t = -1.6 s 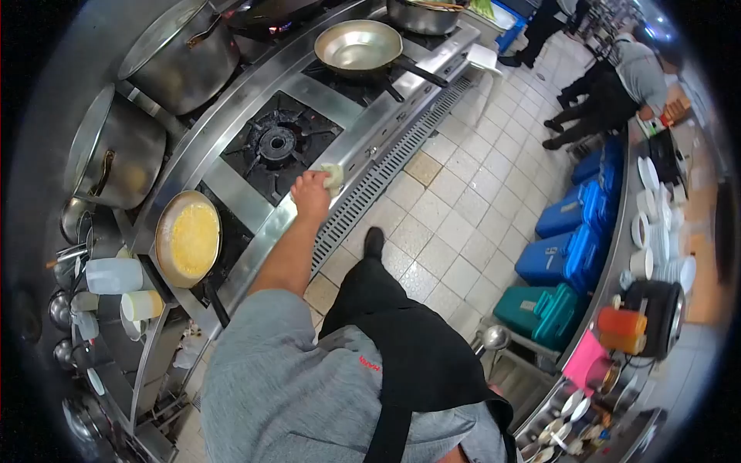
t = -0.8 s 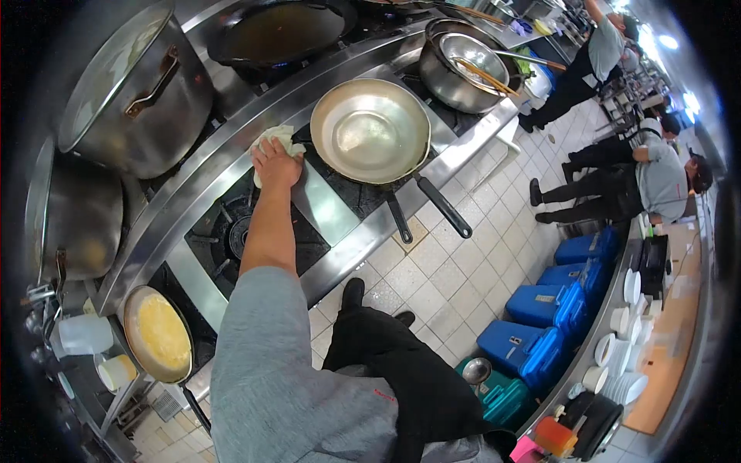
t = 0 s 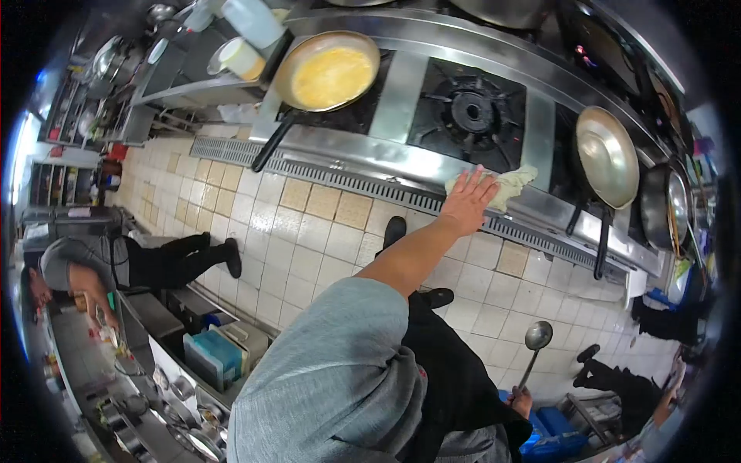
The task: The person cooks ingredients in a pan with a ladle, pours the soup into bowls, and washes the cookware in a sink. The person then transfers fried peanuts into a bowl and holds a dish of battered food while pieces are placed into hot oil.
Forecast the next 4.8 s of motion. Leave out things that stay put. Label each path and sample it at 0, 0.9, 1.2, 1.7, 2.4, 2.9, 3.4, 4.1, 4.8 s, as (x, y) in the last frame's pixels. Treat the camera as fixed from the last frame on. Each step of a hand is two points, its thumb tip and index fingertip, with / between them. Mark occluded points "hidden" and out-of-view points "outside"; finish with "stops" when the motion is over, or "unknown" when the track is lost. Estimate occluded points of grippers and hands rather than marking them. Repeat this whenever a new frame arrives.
pale green cleaning cloth: (502, 188) (282, 117) (379, 145) (541, 207) (544, 176) stops
long steel ladle with wooden handle: (538, 336) (478, 331) (472, 343) (505, 359) (451, 249) (331, 58) (312, 50) (298, 46) (300, 37)
left hand: (486, 217)/(494, 184) (297, 143)/(274, 123) (406, 190)/(387, 146) (533, 204)/(551, 191) (296, 262)/(294, 262) (275, 280)/(276, 272) (260, 276)/(261, 272) (233, 176)/(237, 172) (217, 71)/(221, 72)
right hand: (515, 387)/(513, 390) (446, 382)/(448, 383) (446, 389)/(448, 387) (469, 405)/(472, 401) (477, 368)/(485, 344) (368, 212)/(385, 179) (336, 140)/(353, 127) (274, 165)/(301, 146) (260, 173)/(289, 152)

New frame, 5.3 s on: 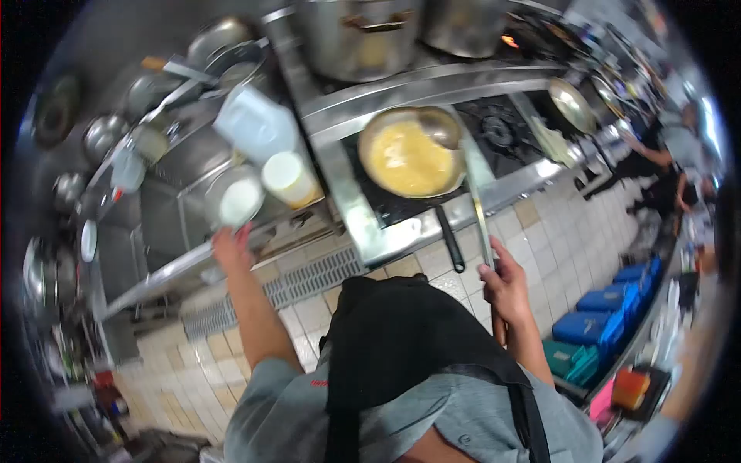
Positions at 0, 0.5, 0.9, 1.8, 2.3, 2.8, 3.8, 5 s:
long steel ladle with wooden handle: (439, 128) (426, 125) (426, 156) (424, 149) (448, 122) (426, 155) (428, 160) (449, 135)
small steel bowl of white slurry: (235, 198) (228, 178) (323, 135) (388, 113) (397, 109) (399, 107) (391, 99) (379, 102)
left hand: (229, 227)/(227, 223) (211, 218)/(208, 212) (292, 171)/(285, 172) (369, 135)/(359, 136) (378, 133)/(367, 132) (382, 130)/(370, 130) (372, 122)/(362, 124) (359, 129)/(347, 130)
right hand: (482, 269)/(489, 240) (469, 229)/(471, 206) (492, 226)/(477, 219) (479, 230)/(468, 217) (489, 233)/(487, 212) (486, 228)/(471, 221) (495, 235)/(480, 226) (501, 243)/(492, 222)

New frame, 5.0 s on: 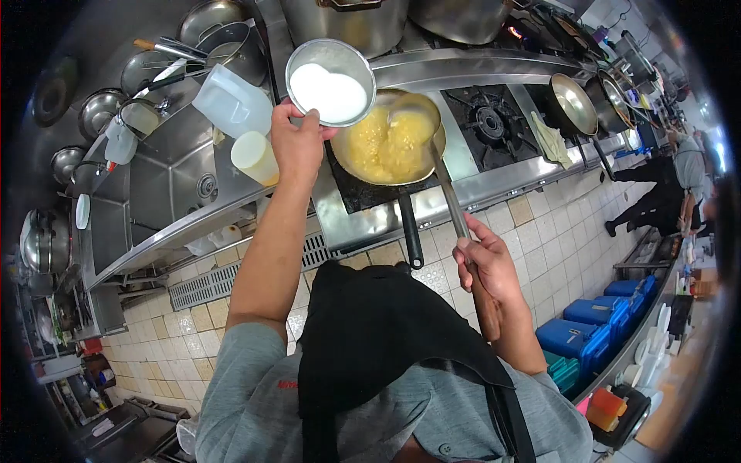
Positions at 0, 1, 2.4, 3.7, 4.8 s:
long steel ladle with wooden handle: (415, 119) (407, 120) (403, 109) (422, 103) (431, 140)
small steel bowl of white slurry: (330, 82) (358, 78) (218, 175) stops
left hand: (316, 110)/(304, 112) (344, 101)/(332, 99) (214, 202)/(213, 202) (372, 229)/(375, 233) (295, 310)/(295, 314)
right hand: (462, 242)/(458, 217) (444, 239)/(448, 213) (443, 252)/(454, 220) (455, 248)/(465, 219) (479, 246)/(474, 222)

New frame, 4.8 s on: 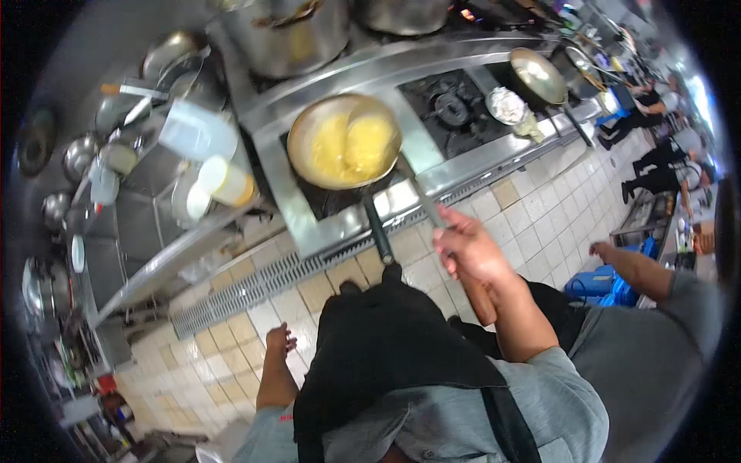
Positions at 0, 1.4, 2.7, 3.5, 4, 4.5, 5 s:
long steel ladle with wooden handle: (373, 137) (335, 128) (357, 108) (351, 121) (335, 129) stops
small steel bowl of white slurry: (192, 199) (192, 199) (192, 199) (192, 199) (193, 198) (201, 248) (425, 312)
left hand: (285, 322)/(287, 327) (329, 149)/(294, 133) (244, 248)/(234, 227) (232, 228)/(224, 232) (192, 219)/(195, 215) (203, 277)/(197, 277) (384, 317)/(385, 309)
right hand: (437, 235)/(433, 211) (469, 213)/(456, 179) (455, 219)/(447, 185) (424, 202)/(420, 183) (495, 220)/(491, 220) (485, 327)/(485, 326) (497, 372)/(496, 361)

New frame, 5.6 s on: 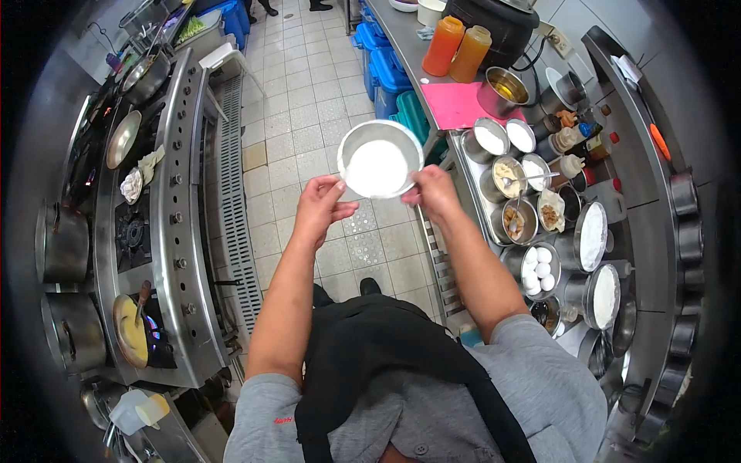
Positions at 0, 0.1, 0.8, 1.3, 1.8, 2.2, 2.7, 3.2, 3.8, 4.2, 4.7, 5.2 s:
long steel ladle with wooden handle: (130, 332) (130, 332) (130, 332) (130, 332) (130, 332) (130, 332) (130, 332) (130, 332) (130, 332) (130, 332) (134, 325) (119, 315)
small steel bowl of white slurry: (380, 159) (406, 131) (454, 88) (434, 99) (434, 99) (434, 99) (434, 99) (434, 99) (434, 99) (434, 99) (434, 99) hidden
white plastic jar of yellow sauce: (154, 409) (154, 409) (154, 409) (154, 409) (152, 408) (158, 412) hidden hidden (164, 427) (165, 444) (165, 455) (179, 439)
round white jar lid: (145, 414) (145, 414) (145, 414) (145, 414) (145, 413) (140, 420) hidden hidden (149, 433) (163, 411) stops
left hand: (340, 188)/(334, 186) (342, 195)/(336, 190) (300, 421)/(298, 425) (196, 414)/(195, 423) (152, 400)/(151, 422) (157, 400)/(151, 411) (162, 404)/(145, 408) (164, 405)/(147, 408) (166, 422)/(153, 427) (167, 442)/(159, 451) (165, 450)/(160, 462) (177, 433)/(173, 449)
right hand: (412, 172)/(413, 175) (429, 149)/(427, 152) (446, 97)/(429, 102) (197, 349)/(198, 341) (147, 408)/(142, 395) (146, 425)/(135, 407) (154, 429)/(149, 422) (155, 440)/(147, 426) (150, 435)/(143, 438) (167, 418)/(150, 412) (145, 314)/(148, 301) (153, 325)/(143, 312)

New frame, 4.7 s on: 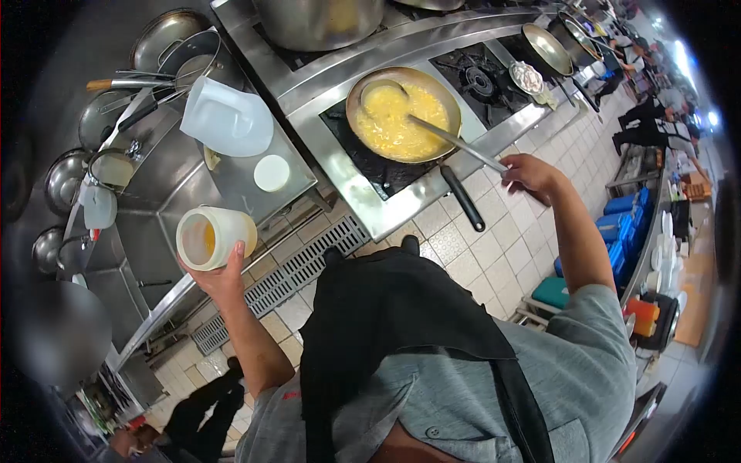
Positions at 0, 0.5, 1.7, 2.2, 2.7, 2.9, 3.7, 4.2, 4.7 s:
long steel ladle with wooden handle: (384, 102) (417, 87) (428, 81) (443, 97) (448, 96) stops
white plastic jar of yellow sauce: (217, 237) (304, 269) (384, 146) (405, 114) (417, 104) (420, 103) (423, 99) (424, 97) (426, 94)
left hand: (240, 242)/(188, 231) (330, 270)/(274, 267) (410, 164)/(373, 132) (415, 136)/(407, 88) (423, 126)/(423, 79) (425, 125)/(427, 77) unknown
right hand: (501, 178)/(498, 168) (515, 209)/(510, 179) (547, 206)/(534, 175) (579, 199)/(556, 179) stops

